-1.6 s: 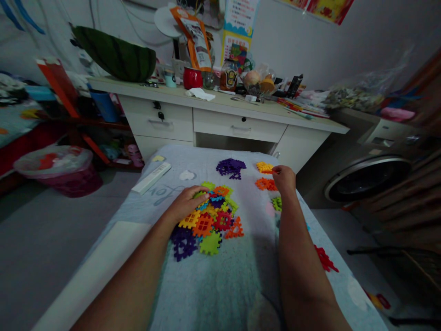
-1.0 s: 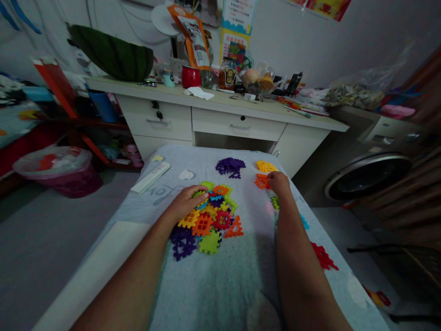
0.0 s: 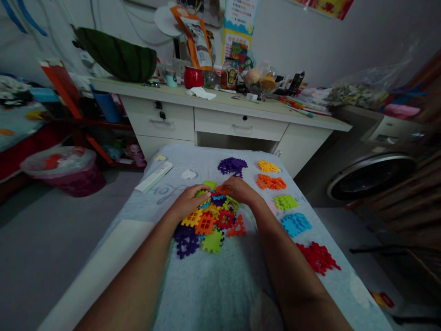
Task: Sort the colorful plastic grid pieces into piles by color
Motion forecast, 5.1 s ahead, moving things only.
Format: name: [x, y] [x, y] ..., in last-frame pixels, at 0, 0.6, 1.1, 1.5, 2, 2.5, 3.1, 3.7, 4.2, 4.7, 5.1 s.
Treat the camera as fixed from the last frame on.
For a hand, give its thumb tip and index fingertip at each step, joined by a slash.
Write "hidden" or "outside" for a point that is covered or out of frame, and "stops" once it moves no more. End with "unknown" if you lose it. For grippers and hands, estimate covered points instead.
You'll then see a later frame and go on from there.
orange plastic grid piece: [222, 189] [263, 178] [264, 183] [264, 183] hidden hidden hidden hidden hidden hidden hidden
lime green grid piece: hidden [228, 190] [228, 190] [228, 190] [228, 189] [233, 190] [231, 195] [236, 196] [270, 193] [287, 203] [286, 203]
right hand: [228, 192]/[222, 190] [270, 176]/[266, 172] [276, 182]/[272, 179] [264, 179]/[259, 175] [231, 193]/[227, 185] [238, 189]/[234, 184] [235, 192]/[233, 191] [246, 196]/[244, 195] [276, 196]/[273, 192] [298, 202]/[295, 199] [291, 201]/[289, 198]

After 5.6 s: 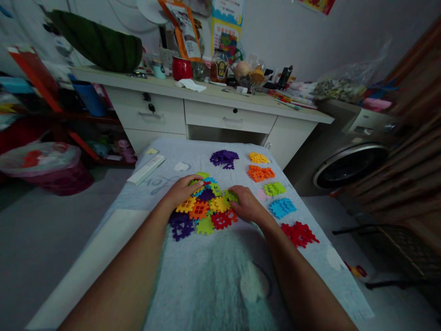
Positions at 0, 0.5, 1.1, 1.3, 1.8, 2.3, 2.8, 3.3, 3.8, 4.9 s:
lime green cutout grid piece: [231, 196] [248, 188] [267, 189] [266, 187] [272, 189] hidden hidden hidden hidden hidden
lime green cutout grid piece: hidden [230, 201] [230, 201] [230, 201] [231, 201] [236, 189] [268, 187] [269, 189] [272, 189] hidden
lime green square grid piece: [216, 189] [216, 189] [216, 189] [216, 189] [216, 189] [216, 189] [216, 189] [216, 189] [216, 189] [224, 186]
right hand: [232, 203]/[227, 193] [245, 194]/[249, 185] [265, 192]/[269, 185] [264, 190]/[265, 184] [229, 209]/[227, 198] [241, 191]/[238, 194] [276, 185]/[273, 182] [279, 187]/[275, 184] [237, 191]/[234, 191] [226, 195]/[224, 180]

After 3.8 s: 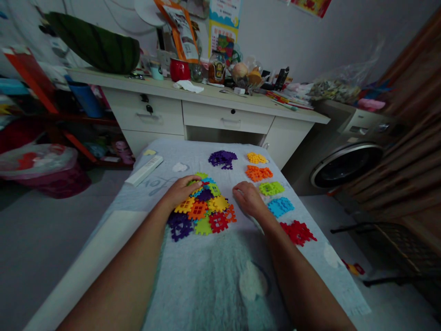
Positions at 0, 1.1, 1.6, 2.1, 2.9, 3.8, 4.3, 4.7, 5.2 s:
lime green square grid piece: [214, 190] [222, 186] [266, 185] [267, 189] [270, 189] hidden hidden hidden hidden
yellow square grid piece: [218, 204] [218, 204] [218, 204] [218, 204] [222, 204] [234, 183] [254, 155] stops
right hand: [235, 191]/[232, 191] [225, 195]/[222, 180] [270, 187]/[268, 177] [275, 192]/[271, 184] [223, 216]/[220, 199] [231, 190]/[233, 176] [258, 157]/[261, 154] [260, 157]/[263, 155] [256, 152]/[256, 149]

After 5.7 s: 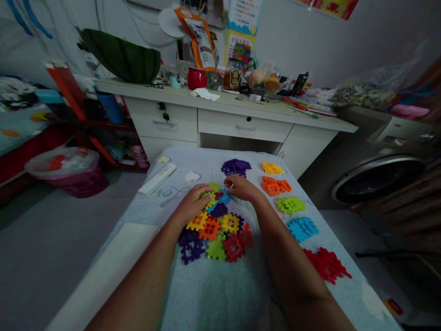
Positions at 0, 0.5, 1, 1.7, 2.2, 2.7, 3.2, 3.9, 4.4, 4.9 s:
light blue grid piece: [224, 197] [230, 198] [239, 199] [264, 202] [300, 225] [291, 223] [305, 230] [305, 230] hidden hidden
yellow window grid piece: [229, 223] [229, 223] [229, 223] [229, 223] [229, 223] [229, 223] [229, 223] [235, 223] [248, 214] [265, 178]
solid lime green grid piece: hidden hidden [212, 189] [218, 191] [219, 194] [224, 202] stops
left hand: [211, 196]/[214, 192] [211, 196]/[215, 192] [212, 197]/[214, 192] [217, 201]/[217, 195] [224, 207]/[221, 196] [226, 202]/[226, 201] [221, 203]/[223, 198] [219, 211]/[215, 200] [210, 210]/[208, 201] [207, 205]/[208, 201]
right hand: [230, 191]/[224, 187] [236, 191]/[231, 191] [241, 204]/[238, 200] [263, 210]/[262, 193] [299, 232]/[297, 214] [283, 228]/[282, 210] [242, 227]/[237, 217] [233, 236]/[237, 218] [247, 221]/[247, 204] [264, 178]/[269, 177]

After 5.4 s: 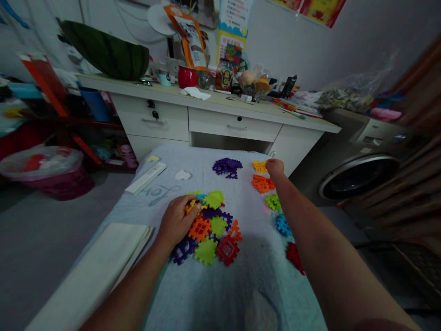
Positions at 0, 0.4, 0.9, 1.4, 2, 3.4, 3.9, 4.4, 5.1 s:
solid lime green grid piece: [214, 200] [214, 200] [214, 200] [213, 200] [242, 183] [278, 205] hidden hidden hidden
red plastic grid piece: hidden hidden hidden hidden [217, 202] [218, 202] [220, 205] [236, 220] [308, 258]
left hand: [199, 205]/[198, 199] [199, 205]/[198, 199] [192, 205]/[198, 198] [194, 208]/[198, 198] [196, 209]/[199, 201] [188, 205]/[191, 199] [196, 209]/[198, 200] stops
right hand: [265, 165]/[264, 162] [266, 166]/[264, 161] [256, 170]/[253, 167] [211, 210]/[210, 199] [239, 189]/[242, 181] [228, 212]/[223, 200] [225, 212]/[221, 206] [245, 224]/[239, 214] [307, 262]/[299, 257]

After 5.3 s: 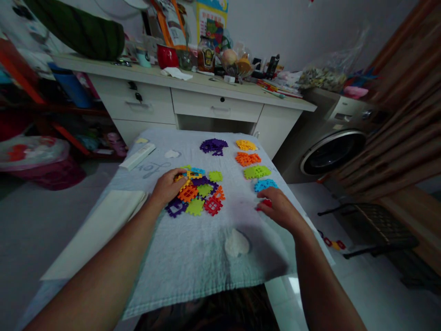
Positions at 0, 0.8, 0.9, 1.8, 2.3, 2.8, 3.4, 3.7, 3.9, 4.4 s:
red window grid piece: [213, 206] [218, 194] [223, 192] [233, 193] [288, 208] [275, 205] [276, 206] hidden hidden hidden
right hand: [259, 205]/[255, 200] [219, 198]/[218, 201] [224, 194]/[222, 196] [234, 201]/[234, 187] [283, 213]/[282, 200] [268, 209]/[267, 197] [219, 199]/[214, 194] [227, 188]/[223, 185] [226, 190]/[227, 183] [231, 199]/[226, 190]

